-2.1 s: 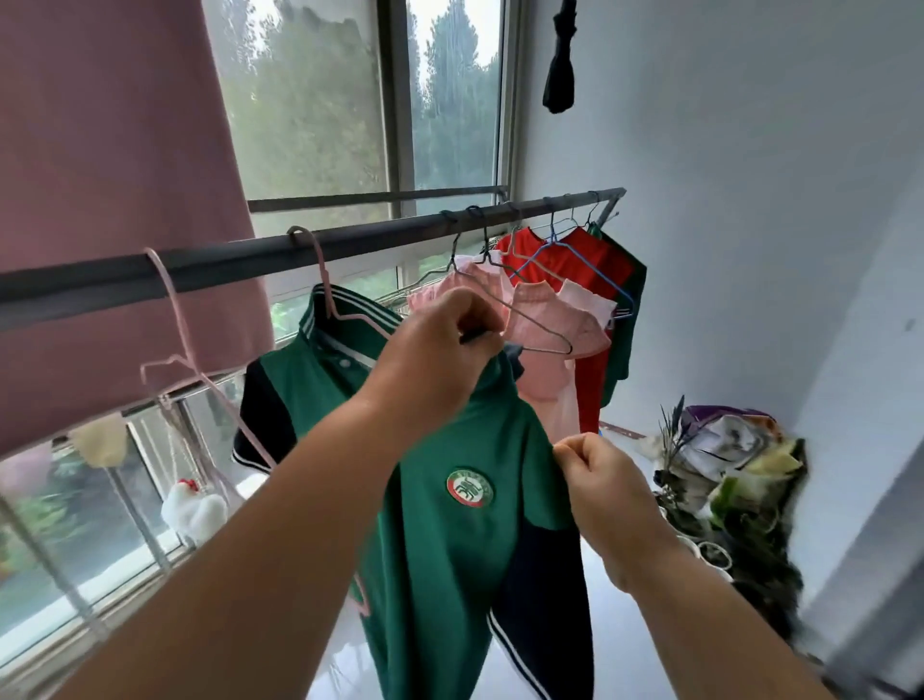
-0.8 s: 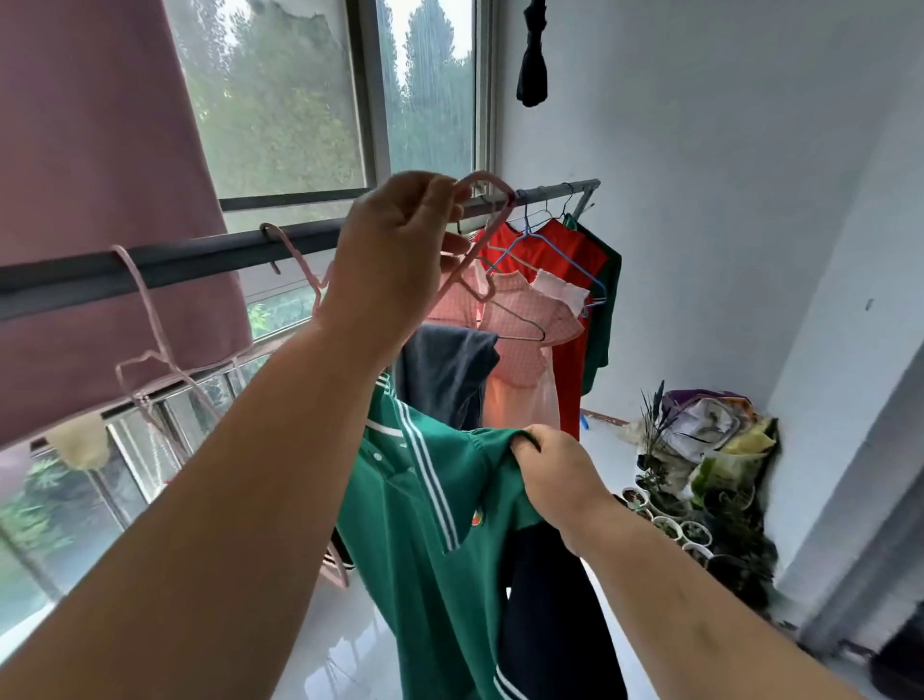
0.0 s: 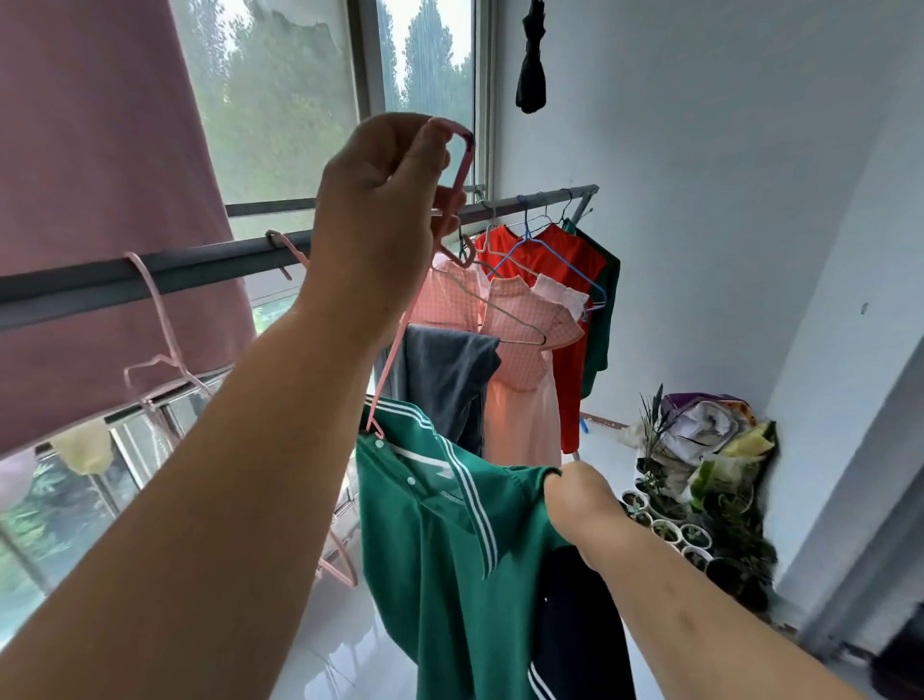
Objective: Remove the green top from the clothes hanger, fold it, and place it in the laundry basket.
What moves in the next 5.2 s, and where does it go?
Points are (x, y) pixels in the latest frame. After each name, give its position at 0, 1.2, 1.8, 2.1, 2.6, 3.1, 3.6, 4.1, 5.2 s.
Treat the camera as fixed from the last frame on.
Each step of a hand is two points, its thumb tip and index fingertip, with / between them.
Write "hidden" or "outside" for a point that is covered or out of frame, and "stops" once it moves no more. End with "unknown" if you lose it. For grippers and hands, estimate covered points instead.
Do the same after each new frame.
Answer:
green polo top with dark sleeves: (476, 563) (698, 676) (690, 693) (679, 657) (719, 667) outside (722, 667) (730, 682) (741, 674)
pink clothes hanger: (433, 253) (468, 439) stops
left hand: (432, 130)/(453, 134) (686, 538)/(646, 608) (646, 528)/(665, 531) (647, 497)/(670, 513) (586, 582)/(559, 590) (680, 540)/(687, 549) (661, 541)/(650, 498) (671, 541)/(661, 563) (737, 572)/(719, 579)
right hand: (559, 480)/(557, 489) (760, 523)/(748, 524) (717, 645)/(724, 627) (695, 546)/(684, 557) (767, 494)/(744, 503) (693, 568)/(713, 552) (744, 569)/(729, 536) (765, 577)/(749, 537) (734, 535)/(728, 520)

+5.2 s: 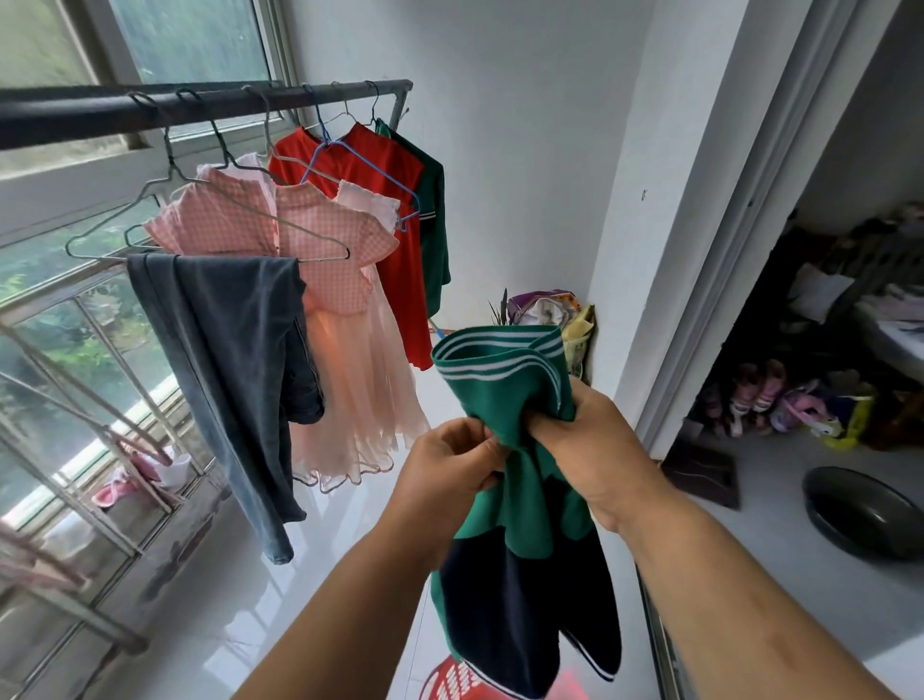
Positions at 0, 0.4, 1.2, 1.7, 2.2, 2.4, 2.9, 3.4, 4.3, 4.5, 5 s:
green polo top with dark sleeves: (523, 520) (512, 527) (495, 537) (481, 523) (478, 529) (483, 521) (498, 530) (488, 523) (499, 533) (494, 525) (478, 512)
left hand: (517, 436)/(508, 446) (404, 410)/(413, 415) (439, 402)/(437, 415) (411, 393)/(427, 403) (424, 383)/(441, 401) (474, 460)/(471, 422) (437, 393)/(416, 453) (443, 384)/(429, 440) (483, 407)/(476, 459) (514, 388)/(505, 437) (482, 408)/(503, 403)
right hand: (513, 405)/(506, 393) (547, 420)/(549, 411) (570, 404)/(560, 398) (555, 398)/(542, 395) (499, 427)/(511, 408) (525, 392)/(527, 365) (537, 385)/(546, 397) (503, 409)/(517, 403) (485, 406)/(491, 389) (513, 397)/(485, 385) (489, 425)/(488, 375)

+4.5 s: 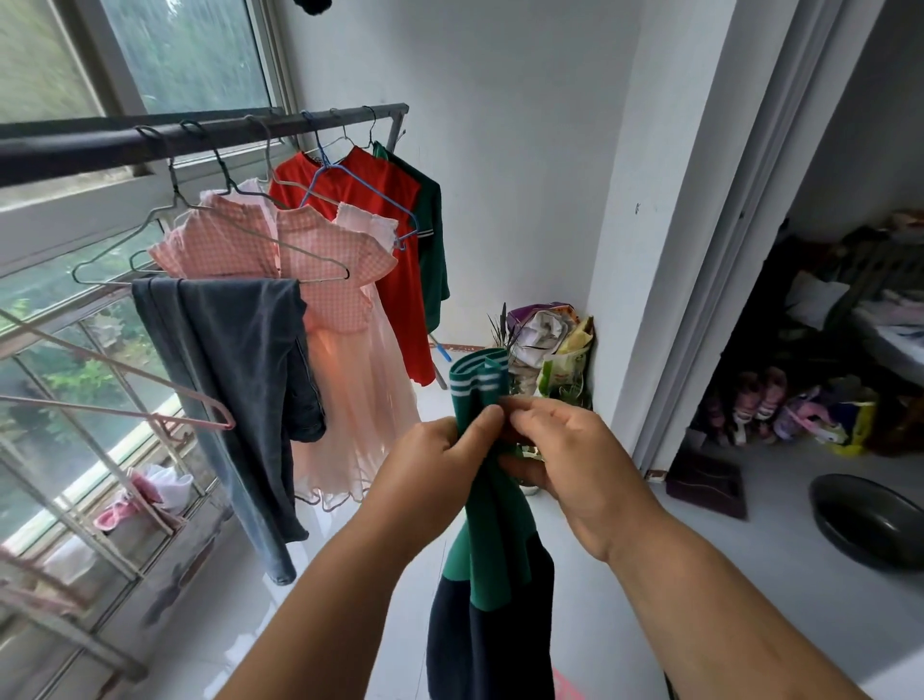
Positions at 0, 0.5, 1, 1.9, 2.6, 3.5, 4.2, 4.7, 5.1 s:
green polo top with dark sleeves: (494, 541) (478, 528) (527, 531) (549, 519) (547, 565) (541, 661) outside outside outside
left hand: (510, 404)/(503, 453) (479, 425)/(500, 419) (480, 496)/(444, 446) (497, 506)/(486, 488) (446, 552)/(470, 534) (446, 648)/(462, 639) outside/(500, 687) outside outside
right hand: (510, 413)/(482, 402) (487, 442)/(485, 391) (511, 392)/(513, 374) (558, 395)/(551, 365) (606, 484)/(565, 452) (595, 664)/(582, 635) outside outside outside

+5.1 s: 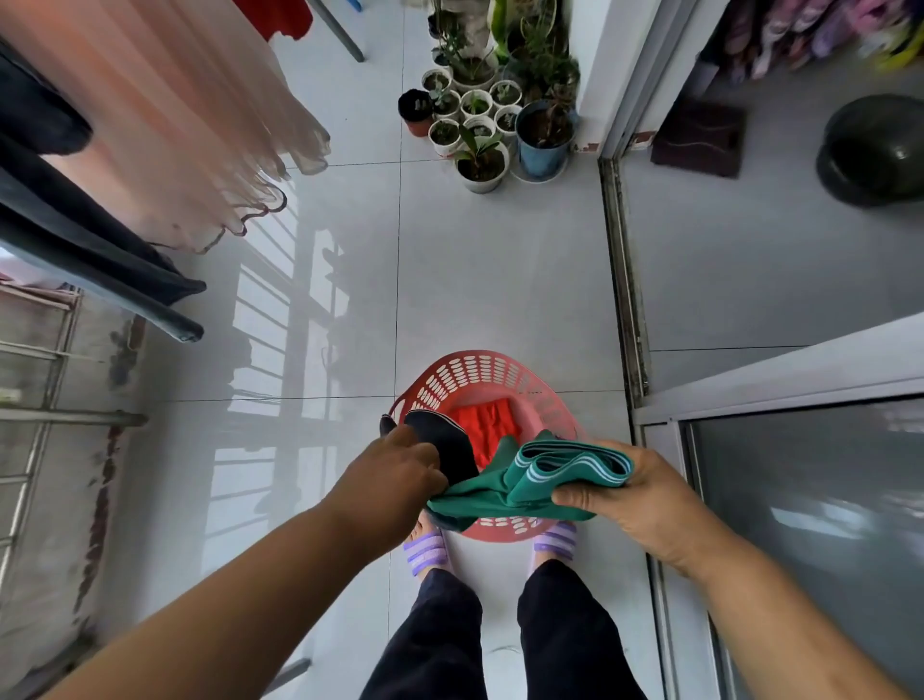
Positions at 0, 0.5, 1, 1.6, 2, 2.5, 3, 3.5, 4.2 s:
green polo top with dark sleeves: (502, 483) (503, 477) (504, 485) (489, 514) (477, 501) (480, 509) (477, 464) (440, 446) (457, 454)
left hand: (399, 518)/(425, 510) (453, 521)/(447, 493) (444, 510)/(463, 497) (436, 535)/(447, 525) (433, 514)/(447, 493) (471, 572)/(479, 466) (459, 481)/(458, 457) (422, 453)/(423, 430) (434, 466)/(441, 444)
right hand: (556, 498)/(544, 462) (558, 497)/(544, 459) (563, 504)/(550, 462) (494, 527)/(490, 458) (510, 522)/(483, 476) (513, 509)/(492, 498) (521, 521)/(504, 435) (506, 452)/(501, 426) (500, 461)/(486, 422)

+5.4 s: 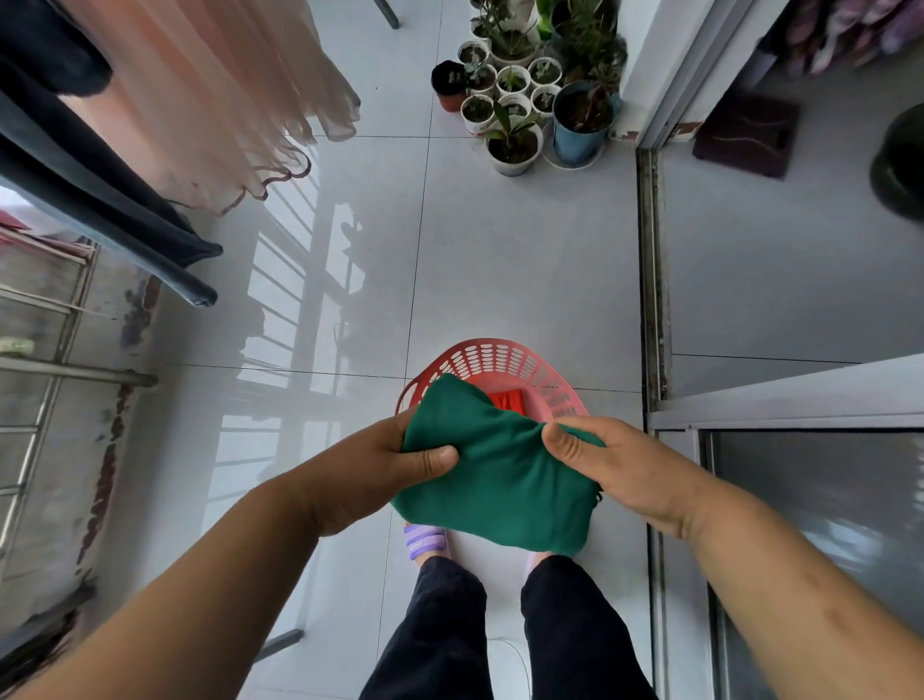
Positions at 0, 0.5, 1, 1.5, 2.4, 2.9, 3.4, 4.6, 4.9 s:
green polo top with dark sleeves: (494, 473) (499, 482) (500, 501) (482, 447) (492, 430) (497, 427) (496, 422) (497, 413) (497, 413)
left hand: (466, 450)/(479, 423) (471, 500)/(482, 474) (469, 513)/(480, 505) (457, 456)/(467, 446) (465, 465)/(475, 455) (483, 433)/(482, 432) (479, 403)/(474, 394) (429, 410)/(424, 420) (436, 392)/(435, 400)
right hand: (538, 424)/(514, 444) (535, 517)/(524, 483) (521, 565)/(516, 497) (513, 476)/(515, 461) (527, 464)/(509, 456) (518, 448)/(527, 462) (523, 417)/(528, 425) (592, 460)/(588, 459) (597, 427)/(591, 430)

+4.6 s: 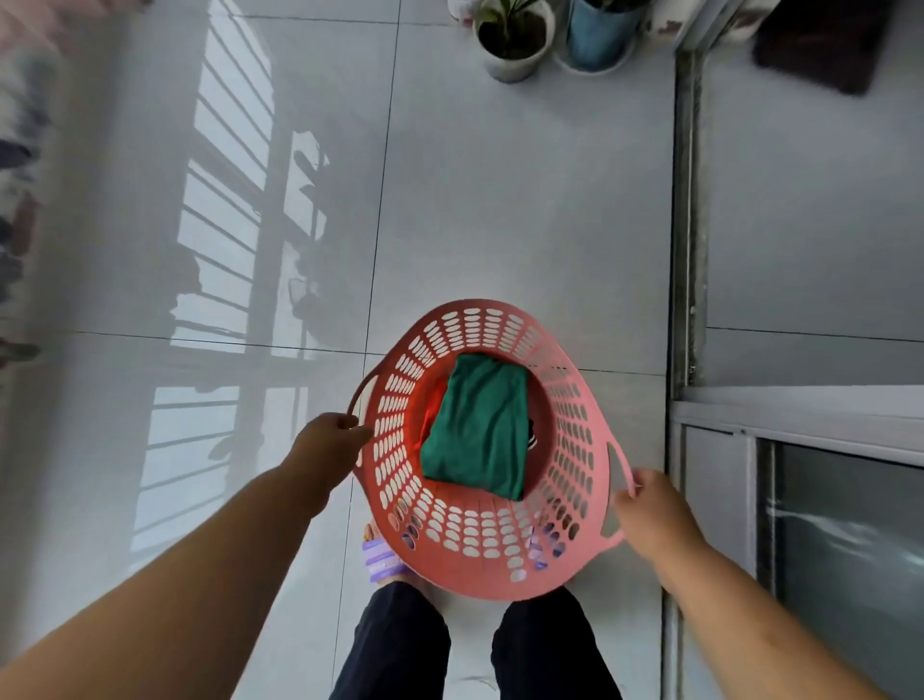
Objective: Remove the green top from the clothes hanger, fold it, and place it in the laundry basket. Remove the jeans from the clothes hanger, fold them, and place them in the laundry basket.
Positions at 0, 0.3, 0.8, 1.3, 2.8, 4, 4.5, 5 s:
pink laundry basket: (488, 450) (500, 449) (549, 320) (482, 37) outside hidden hidden hidden
left hand: (378, 423)/(371, 439) (384, 402)/(381, 416) (354, 270)/(356, 294) outside/(313, 41) outside unknown
right hand: (626, 499)/(619, 497) (641, 457)/(631, 460) (753, 308)/(724, 306) (708, 51)/(681, 44) outside unknown

